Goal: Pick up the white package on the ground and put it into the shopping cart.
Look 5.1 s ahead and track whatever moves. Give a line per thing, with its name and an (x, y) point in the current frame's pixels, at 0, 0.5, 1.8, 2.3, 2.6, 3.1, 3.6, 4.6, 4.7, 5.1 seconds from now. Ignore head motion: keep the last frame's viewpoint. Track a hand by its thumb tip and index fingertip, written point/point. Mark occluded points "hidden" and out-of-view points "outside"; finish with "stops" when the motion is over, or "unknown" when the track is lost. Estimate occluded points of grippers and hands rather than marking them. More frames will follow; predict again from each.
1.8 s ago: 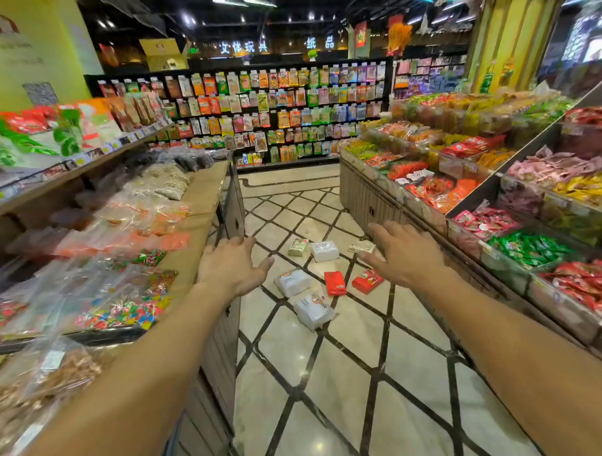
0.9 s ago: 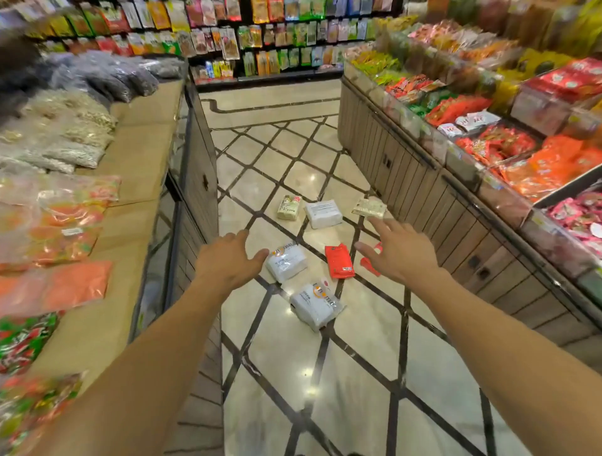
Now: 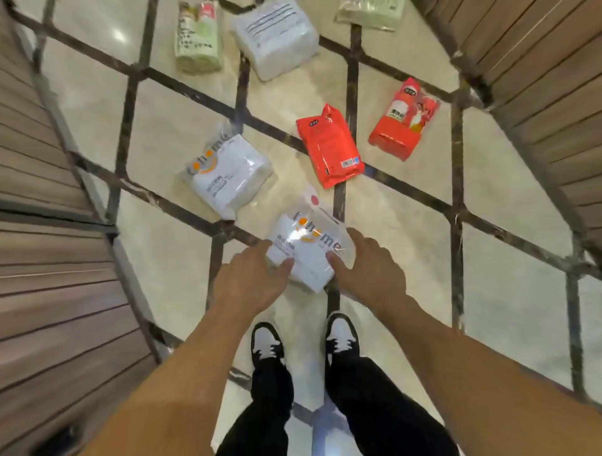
white tohome plastic bowl package: (309, 244) (309, 246) hidden hidden hidden hidden hidden hidden hidden outside
left hand: (290, 256)/(274, 240) (298, 229)/(274, 213) unknown
right hand: (330, 251)/(347, 229) (326, 239)/(351, 246) unknown

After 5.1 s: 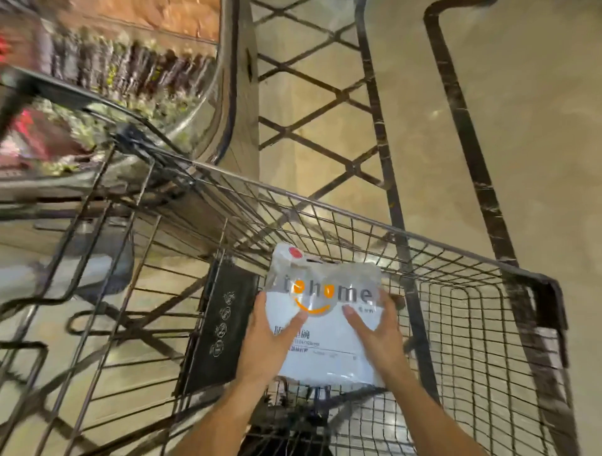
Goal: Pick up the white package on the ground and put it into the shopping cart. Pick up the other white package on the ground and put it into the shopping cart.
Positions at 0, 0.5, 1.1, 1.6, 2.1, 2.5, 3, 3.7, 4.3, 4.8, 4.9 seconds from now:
left hand: (306, 311)/(274, 289) (302, 302)/(289, 282) outside unknown
right hand: (345, 309)/(377, 288) (341, 308)/(364, 291) (88, 272)/(137, 155) unknown

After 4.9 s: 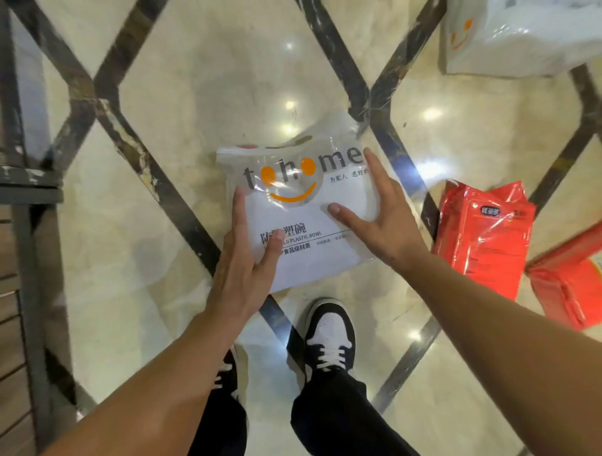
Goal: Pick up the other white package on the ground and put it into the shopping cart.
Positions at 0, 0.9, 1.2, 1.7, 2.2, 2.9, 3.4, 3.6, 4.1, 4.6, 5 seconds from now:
white tohome plastic bowl package: (301, 209) hidden hidden hidden hidden hidden hidden hidden outside outside outside

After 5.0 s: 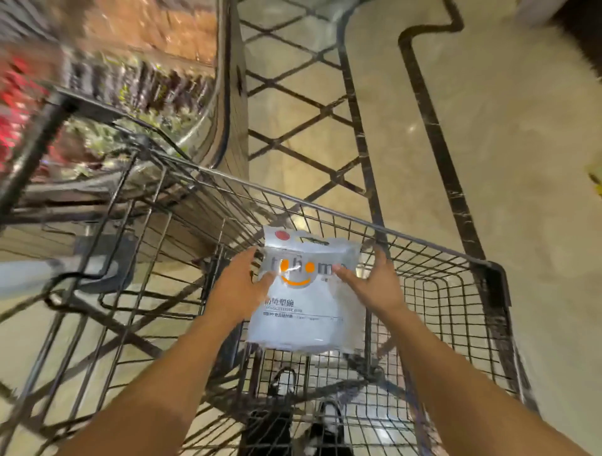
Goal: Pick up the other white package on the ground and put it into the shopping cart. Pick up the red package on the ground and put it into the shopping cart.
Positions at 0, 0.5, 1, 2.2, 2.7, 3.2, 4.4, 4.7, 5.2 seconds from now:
white tohome plastic bowl package: (306, 293) (293, 331) stops
left hand: (273, 272)/(255, 248) outside unknown
right hand: (328, 264)/(370, 245) (187, 228)/(228, 73) unknown

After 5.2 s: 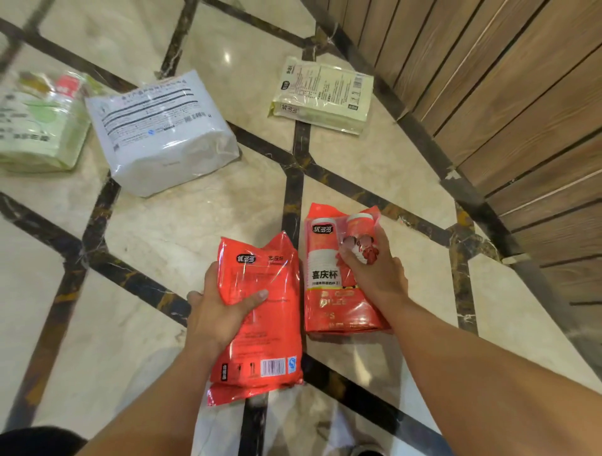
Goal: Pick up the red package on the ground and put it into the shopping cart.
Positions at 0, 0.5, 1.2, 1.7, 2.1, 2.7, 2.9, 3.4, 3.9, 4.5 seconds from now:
red paper cup package with barcode: (257, 318) (260, 295) hidden hidden hidden hidden hidden hidden hidden hidden
red paper cup package with cartoon couple: (344, 271) (446, 235) hidden hidden hidden hidden hidden hidden hidden hidden
left hand: (271, 288)/(226, 262) (293, 233)/(229, 175) unknown
right hand: (343, 243)/(378, 224) (473, 173)/(506, 157) unknown

